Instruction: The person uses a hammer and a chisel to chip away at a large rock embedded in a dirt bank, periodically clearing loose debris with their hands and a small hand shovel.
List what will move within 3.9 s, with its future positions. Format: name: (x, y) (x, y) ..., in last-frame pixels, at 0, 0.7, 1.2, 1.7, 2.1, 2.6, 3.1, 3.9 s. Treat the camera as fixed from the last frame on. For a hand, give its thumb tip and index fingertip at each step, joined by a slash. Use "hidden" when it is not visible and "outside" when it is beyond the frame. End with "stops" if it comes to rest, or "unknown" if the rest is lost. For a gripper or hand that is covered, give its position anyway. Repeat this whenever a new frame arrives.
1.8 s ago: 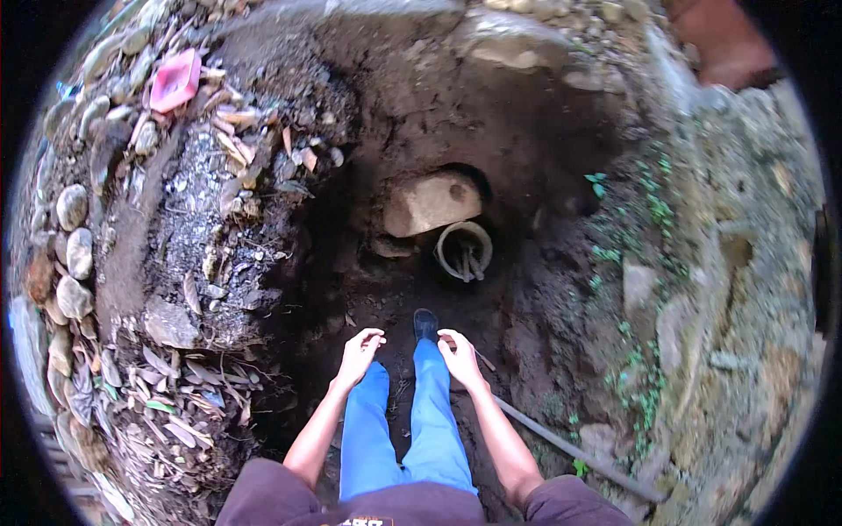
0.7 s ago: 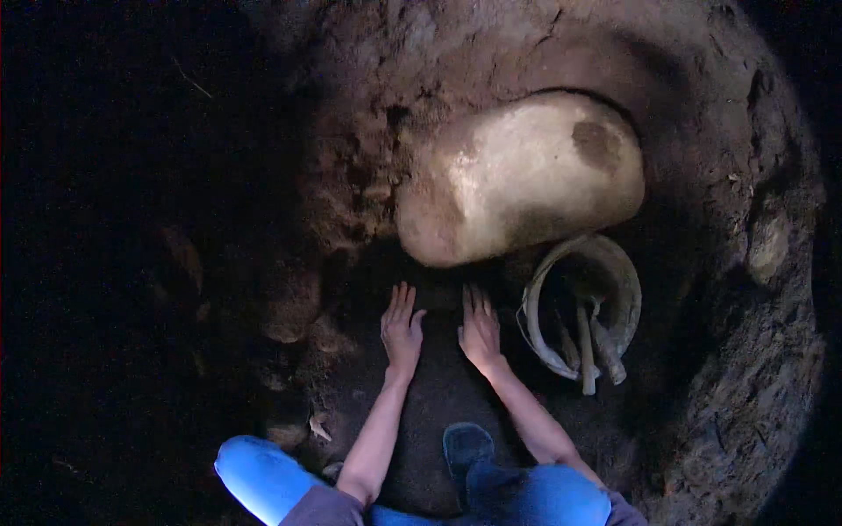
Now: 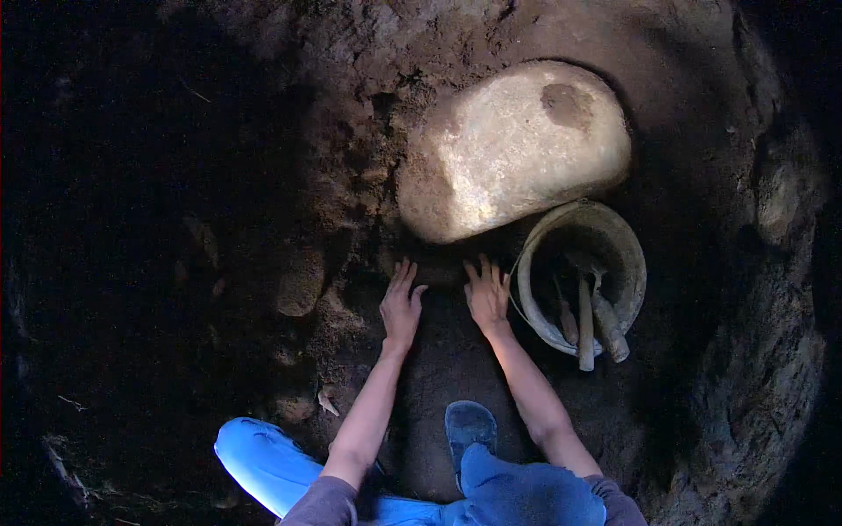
left hand: (422, 286)/(413, 263) (423, 285)/(415, 262) (427, 285)/(418, 261) (429, 286)/(419, 262) (439, 294)/(426, 266) (420, 280)/(410, 261) (409, 265)/(397, 249) (415, 288)/(411, 270)
right hand: (470, 285)/(470, 263) (483, 286)/(483, 258) (498, 261)/(513, 244) (478, 348)/(491, 326) (561, 322)/(592, 299) (450, 298)/(467, 274) (440, 274)/(459, 257) (506, 326)/(515, 303)

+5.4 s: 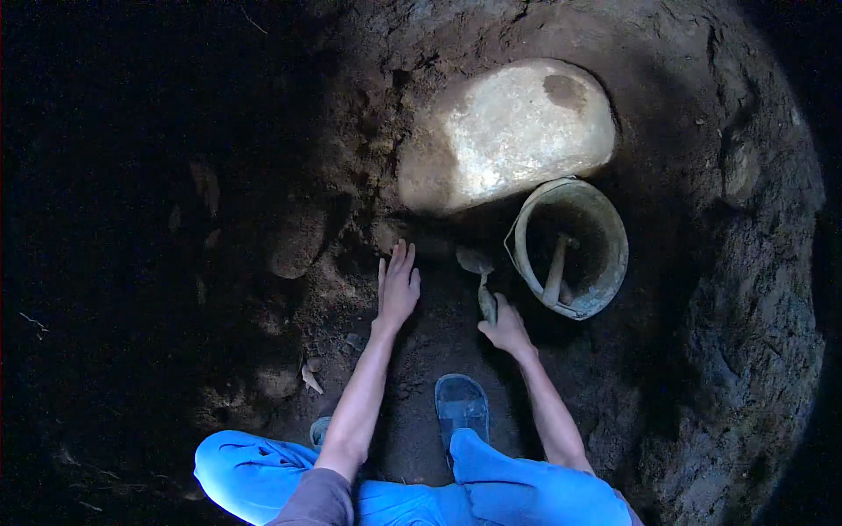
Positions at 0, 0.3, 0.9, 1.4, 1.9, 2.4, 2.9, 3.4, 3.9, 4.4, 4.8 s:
small hand trowel: (483, 281) (484, 285) (490, 295) (476, 293) (474, 295) (466, 311) (479, 320) (485, 300) (479, 306) (478, 287) (477, 279)
right hand: (487, 316)/(502, 290) (487, 324)/(497, 294) (498, 322)/(509, 301) (482, 319)/(489, 306) (478, 318)/(486, 302) (470, 335)/(478, 319) (488, 343)/(495, 324) (485, 318)/(482, 315) (479, 324)/(475, 320) (487, 321)/(498, 296) (496, 306)/(492, 281)

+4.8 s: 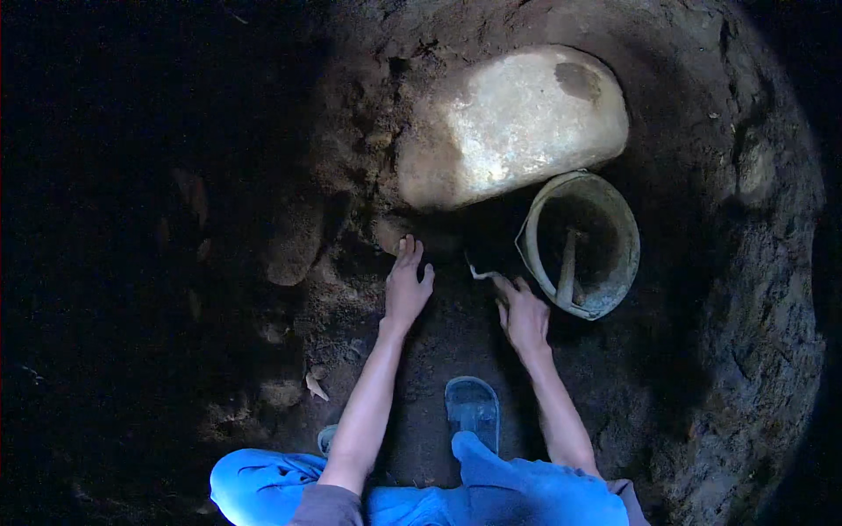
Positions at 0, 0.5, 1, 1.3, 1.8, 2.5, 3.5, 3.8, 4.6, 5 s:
small hand trowel: (484, 275) (479, 288) (493, 274) (491, 278) (490, 274) (484, 274) (474, 294) (477, 278) (486, 285) (565, 273)
right hand: (505, 303)/(500, 277) (495, 313)/(504, 289) (504, 297)/(514, 276) (500, 300)/(510, 279) (501, 291)/(509, 274) (492, 292)/(502, 268) (475, 312)/(477, 304) (485, 301)/(498, 283) (497, 311)/(511, 292) (579, 321)/(601, 299)

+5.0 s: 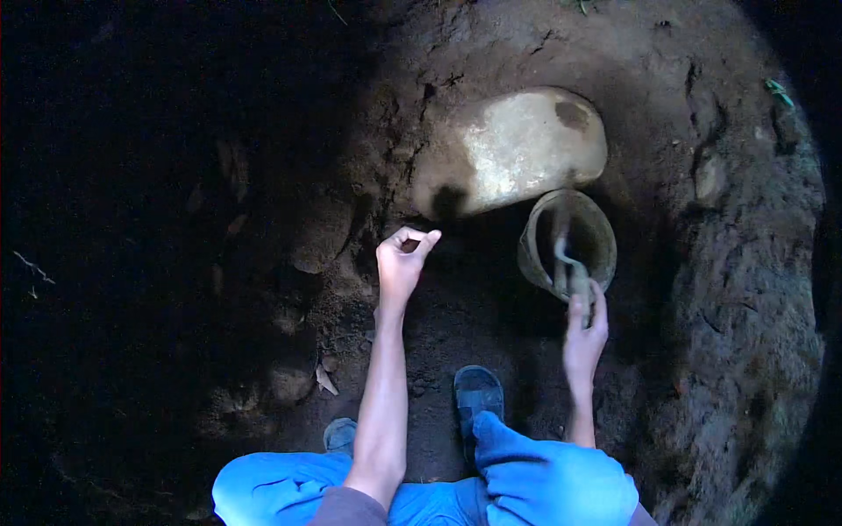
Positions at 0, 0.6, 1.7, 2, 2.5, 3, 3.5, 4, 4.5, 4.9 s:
small hand trowel: (564, 256) (555, 272) hidden hidden (589, 284) stops
wooden-handled ball-peen hammer: (559, 279) hidden (575, 247) (545, 250) (523, 258) (543, 240) (557, 245) (528, 277) (511, 287) (542, 293)
thin chisel: hidden hidden (564, 244) (528, 245) (436, 254) (450, 248) (462, 246) (466, 243) (475, 238) (477, 234)
left hand: (431, 235)/(428, 245) (480, 246)/(479, 240) (559, 279)/(571, 252) (530, 286)/(543, 266) (439, 265)/(433, 246) (451, 257)/(455, 239) (457, 255)/(463, 236) (468, 244)/(467, 231) (471, 241)/(471, 227) (472, 238)/(476, 225)
right hand: (575, 297)/(589, 283) (570, 275)/(579, 265) (578, 289)/(584, 260) (552, 304)/(560, 268) (540, 305)/(549, 252) (547, 283)/(545, 266) (547, 288)/(549, 282) (522, 301)/(527, 307) (514, 304)/(519, 306) (524, 302)/(531, 300)

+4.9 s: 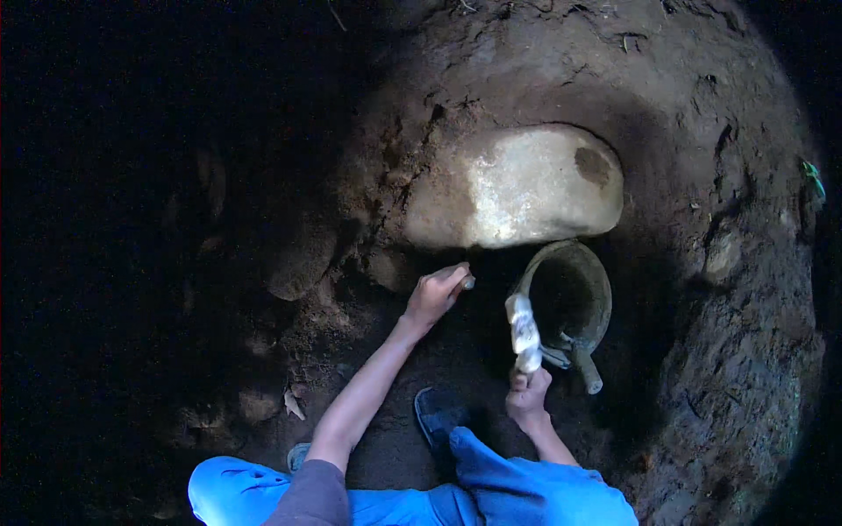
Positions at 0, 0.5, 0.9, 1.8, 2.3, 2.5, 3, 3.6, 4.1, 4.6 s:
wooden-handled ball-peen hammer: (525, 355) (499, 326) (534, 331) (517, 316) (504, 325) (530, 321) (498, 323) (505, 329) (570, 310) (562, 310)
thin chisel: (467, 280) (469, 278) (479, 272) (473, 273) (473, 273) (479, 274) (474, 273) (469, 273) (467, 278) (463, 307)
left hand: (460, 283)/(467, 270) (466, 280)/(469, 270) (478, 276)/(478, 266) (470, 278)/(473, 266) (470, 277)/(474, 264) (475, 277)/(478, 264) (466, 278)/(472, 264) (468, 276)/(469, 266) (484, 271)/(474, 286) (475, 331)/(467, 342)
right hand: (504, 365)/(511, 361) (503, 355)/(504, 355) (515, 352)/(513, 351) (514, 347)/(508, 351) (508, 348)/(503, 351) (513, 348)/(508, 351) (502, 349)/(499, 356) (506, 352)/(498, 357) (564, 329)/(534, 341) (560, 329)/(530, 342)

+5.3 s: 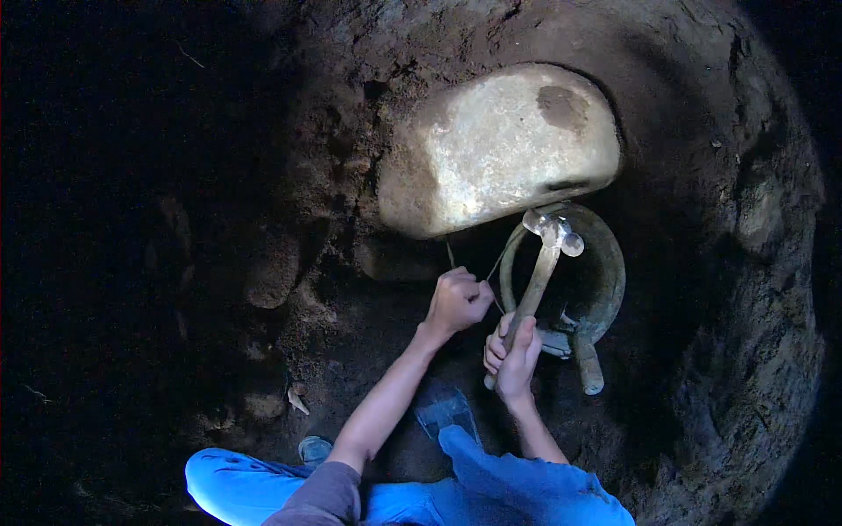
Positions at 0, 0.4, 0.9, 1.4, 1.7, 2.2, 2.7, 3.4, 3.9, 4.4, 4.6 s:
wooden-handled ball-peen hammer: (534, 292) (539, 294) (542, 296) (533, 295) (540, 298) (536, 296) (531, 293) (539, 290) (534, 306) (501, 290) (541, 336)
thin chisel: (453, 264) (446, 276) (449, 291) (428, 263) (439, 289) (433, 270) (406, 266) (407, 268) (447, 284) (446, 265) (461, 266)
left hand: (484, 285)/(472, 299) (467, 310)/(456, 317) (473, 304)/(460, 309) (453, 298)/(440, 302) (455, 315)/(443, 321) (455, 287)/(442, 297) (412, 278)/(412, 295) (408, 291)/(408, 304) (470, 282)/(447, 288) (463, 256)/(454, 260) (470, 260)/(464, 261)

